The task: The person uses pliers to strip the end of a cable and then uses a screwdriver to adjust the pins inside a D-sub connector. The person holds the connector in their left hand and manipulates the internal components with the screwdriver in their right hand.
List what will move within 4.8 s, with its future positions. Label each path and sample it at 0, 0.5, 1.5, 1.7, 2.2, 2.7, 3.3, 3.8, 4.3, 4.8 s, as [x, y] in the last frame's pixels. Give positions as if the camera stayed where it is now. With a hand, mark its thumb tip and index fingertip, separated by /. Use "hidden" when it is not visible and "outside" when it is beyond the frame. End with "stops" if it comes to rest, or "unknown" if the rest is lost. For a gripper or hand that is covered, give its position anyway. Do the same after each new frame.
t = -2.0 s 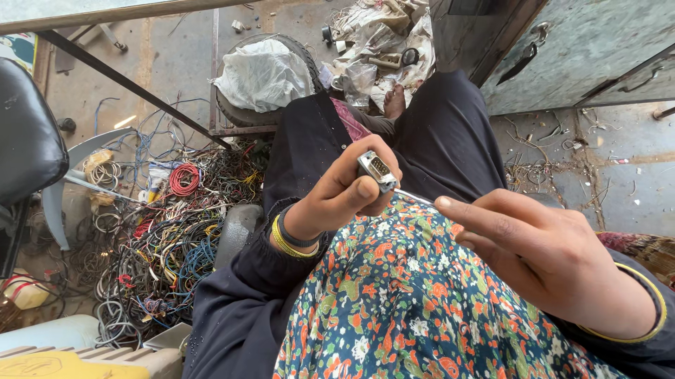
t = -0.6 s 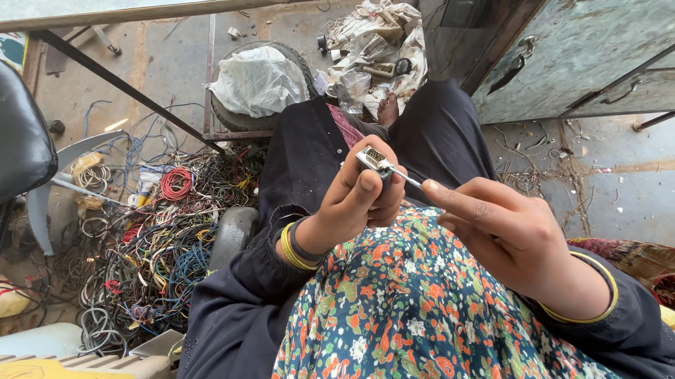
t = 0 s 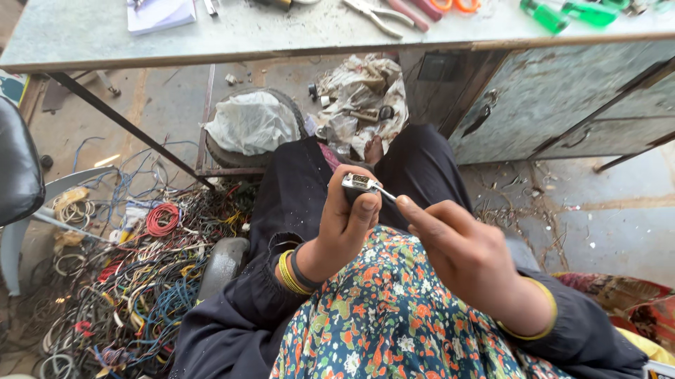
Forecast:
black D-sub connector with metal face: [359, 186] [368, 175] [366, 250] [368, 242] [351, 198] [343, 186] [339, 171] [353, 186] [365, 181] [367, 185]
green-handled screwdriver: [393, 198] [400, 184] [403, 248] [406, 239] [394, 221] [367, 219] [363, 201] [398, 213] [414, 200] [404, 202]
left hand: [370, 198]/[373, 188] [384, 186]/[379, 180] [392, 270]/[393, 250] [398, 260]/[402, 239] [375, 173]/[382, 162] [360, 169]/[368, 152] [357, 152]/[361, 141] [378, 200]/[395, 192] [369, 194]/[387, 180] [392, 193]/[377, 187]
right hand: [419, 230]/[403, 200] [424, 211]/[405, 188] [445, 266]/[419, 241] [445, 263]/[417, 235] [394, 236]/[381, 206] [374, 226]/[359, 201] [375, 206]/[358, 185] [402, 229]/[379, 187] [421, 228]/[410, 188] [428, 239]/[416, 194]

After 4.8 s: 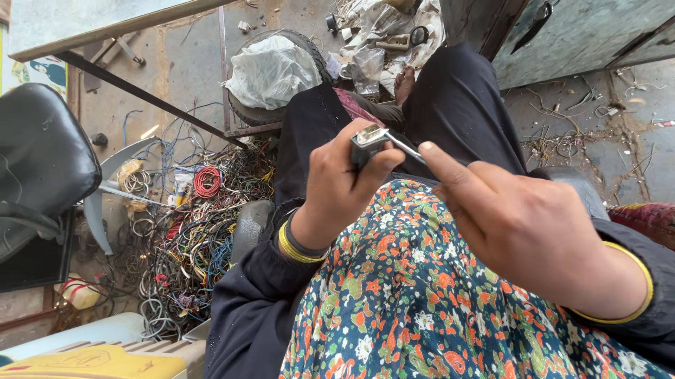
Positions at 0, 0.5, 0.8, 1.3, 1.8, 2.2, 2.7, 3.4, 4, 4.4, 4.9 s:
black D-sub connector with metal face: [367, 142] [407, 186] [415, 214] [337, 114] [367, 149] [373, 153] [377, 150] [367, 142] [352, 134] [347, 156] [359, 164]
green-handled screwdriver: [418, 157] [454, 201] [461, 232] [392, 160] [424, 172] [426, 175] [426, 165] [415, 149] [398, 144] [410, 154] [415, 155]
left hand: [396, 151]/[382, 142] [425, 208]/[417, 196] [425, 237]/[403, 230] [342, 118]/[362, 127] [389, 164]/[394, 154] [394, 164]/[397, 148] [399, 158]/[386, 141] [392, 145]/[378, 144] [379, 134]/[369, 129] [361, 185]/[380, 102] [396, 192]/[383, 116]
right hand: [448, 199]/[432, 145] [518, 248]/[465, 196] [537, 272]/[473, 228] [450, 202]/[416, 145] [462, 209]/[433, 170] [474, 206]/[432, 171] [481, 203]/[430, 167] [469, 179]/[423, 152] [428, 176]/[410, 141] [451, 181]/[417, 156] [441, 181]/[421, 151]

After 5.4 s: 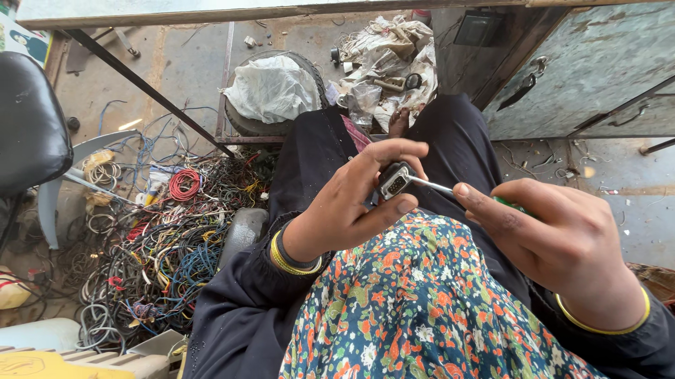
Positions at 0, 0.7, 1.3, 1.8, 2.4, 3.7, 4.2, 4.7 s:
black D-sub connector with metal face: [394, 182] [397, 183] [388, 180] [384, 184] [393, 189] [403, 202] [394, 206] [404, 205]
green-handled screwdriver: [449, 192] [450, 205] [451, 203] [449, 207] [445, 206] [446, 220] [441, 224] [445, 228]
left hand: [413, 201]/[417, 147] [396, 199]/[431, 166] [412, 191]/[412, 176] [414, 193]/[411, 182] [379, 197]/[414, 174] [426, 218]/[424, 175] [410, 224]/[423, 176] [428, 229]/[427, 176]
right hand: [478, 219]/[459, 191] [494, 239]/[460, 203] [484, 240]/[462, 202] [483, 244]/[459, 206] [484, 247]/[457, 209] [487, 264]/[462, 222] [486, 264]/[453, 220] [499, 275]/[462, 228]

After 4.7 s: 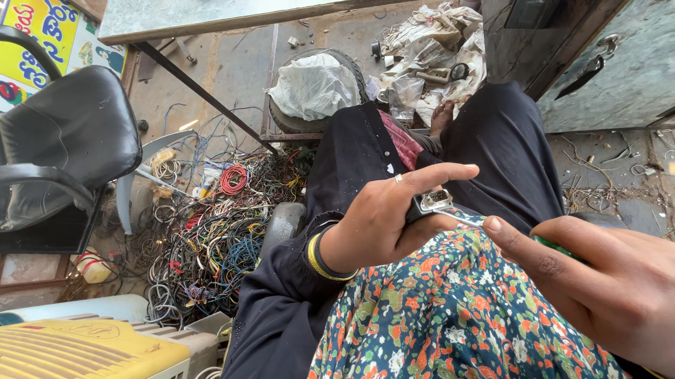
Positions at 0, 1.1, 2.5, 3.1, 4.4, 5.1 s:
black D-sub connector with metal face: [430, 202] [453, 216] [416, 185] [423, 200] [425, 202] [420, 209]
green-handled screwdriver: [479, 225] [475, 214] [453, 203] [468, 216] [486, 241] [469, 246]
left hand: [456, 227]/[456, 171] [473, 238]/[485, 195] [437, 194]/[433, 163] [439, 214]/[451, 180] [429, 222]/[456, 183] [401, 215]/[457, 193]
right hand: [541, 278]/[497, 226] [527, 261]/[495, 213] [495, 250]/[471, 205] [521, 260]/[483, 215] [536, 294]/[503, 234] [510, 296]/[481, 246]

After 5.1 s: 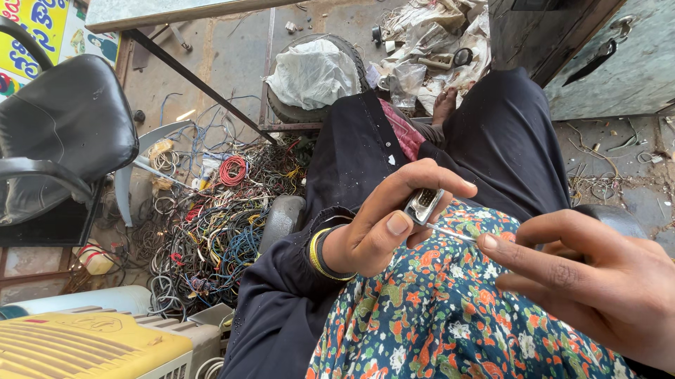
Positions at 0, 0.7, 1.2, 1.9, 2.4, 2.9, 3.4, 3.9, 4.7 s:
black D-sub connector with metal face: [423, 204] [430, 199] [438, 197] [414, 170] [432, 194] [408, 171] [437, 191] [411, 167] [410, 180]
green-handled screwdriver: [474, 240] [468, 227] [475, 219] [443, 189] [463, 207] [435, 188] [465, 201] [437, 185] [431, 197]
left hand: [402, 211]/[462, 186] [420, 222]/[458, 175] [452, 212]/[461, 166] [437, 174]/[433, 145] [454, 201]/[451, 172] [434, 171]/[428, 147] [455, 203]/[455, 173] [433, 166]/[430, 141] [438, 184]/[433, 157]
right hand: [516, 291]/[487, 240] [522, 278]/[482, 231] [533, 279]/[494, 227] [487, 242]/[458, 194] [517, 263]/[480, 210] [472, 238]/[449, 191] [518, 251]/[483, 197] [464, 229]/[448, 184] [464, 238]/[447, 195]

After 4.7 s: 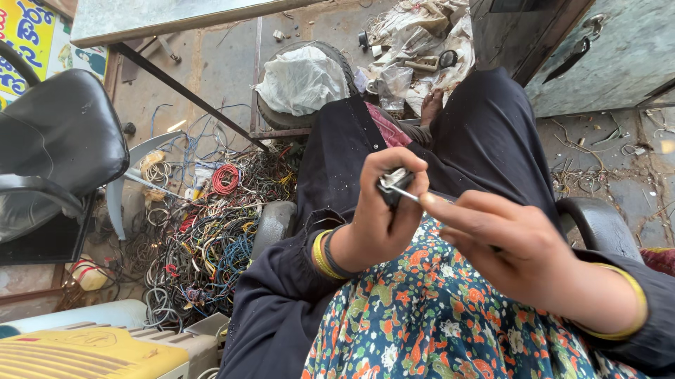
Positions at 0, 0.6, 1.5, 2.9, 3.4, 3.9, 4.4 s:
black D-sub connector with metal face: [394, 182] [400, 186] [410, 186] [388, 176] [395, 179] [403, 171] [394, 174]
green-handled screwdriver: [416, 198] [455, 201] [453, 198] [419, 183] [425, 182] [415, 174] [437, 186]
left hand: [422, 185]/[416, 159] [422, 200]/[429, 175] [439, 201]/[444, 177] [411, 177]/[411, 151] [418, 198]/[411, 152] [405, 186]/[421, 151] [363, 176]/[435, 157]
right hand: [449, 238]/[430, 195] [498, 252]/[467, 200] [495, 253]/[467, 197] [446, 218]/[428, 179] [446, 217]/[434, 181] [446, 216]/[430, 177] [465, 232]/[448, 183]

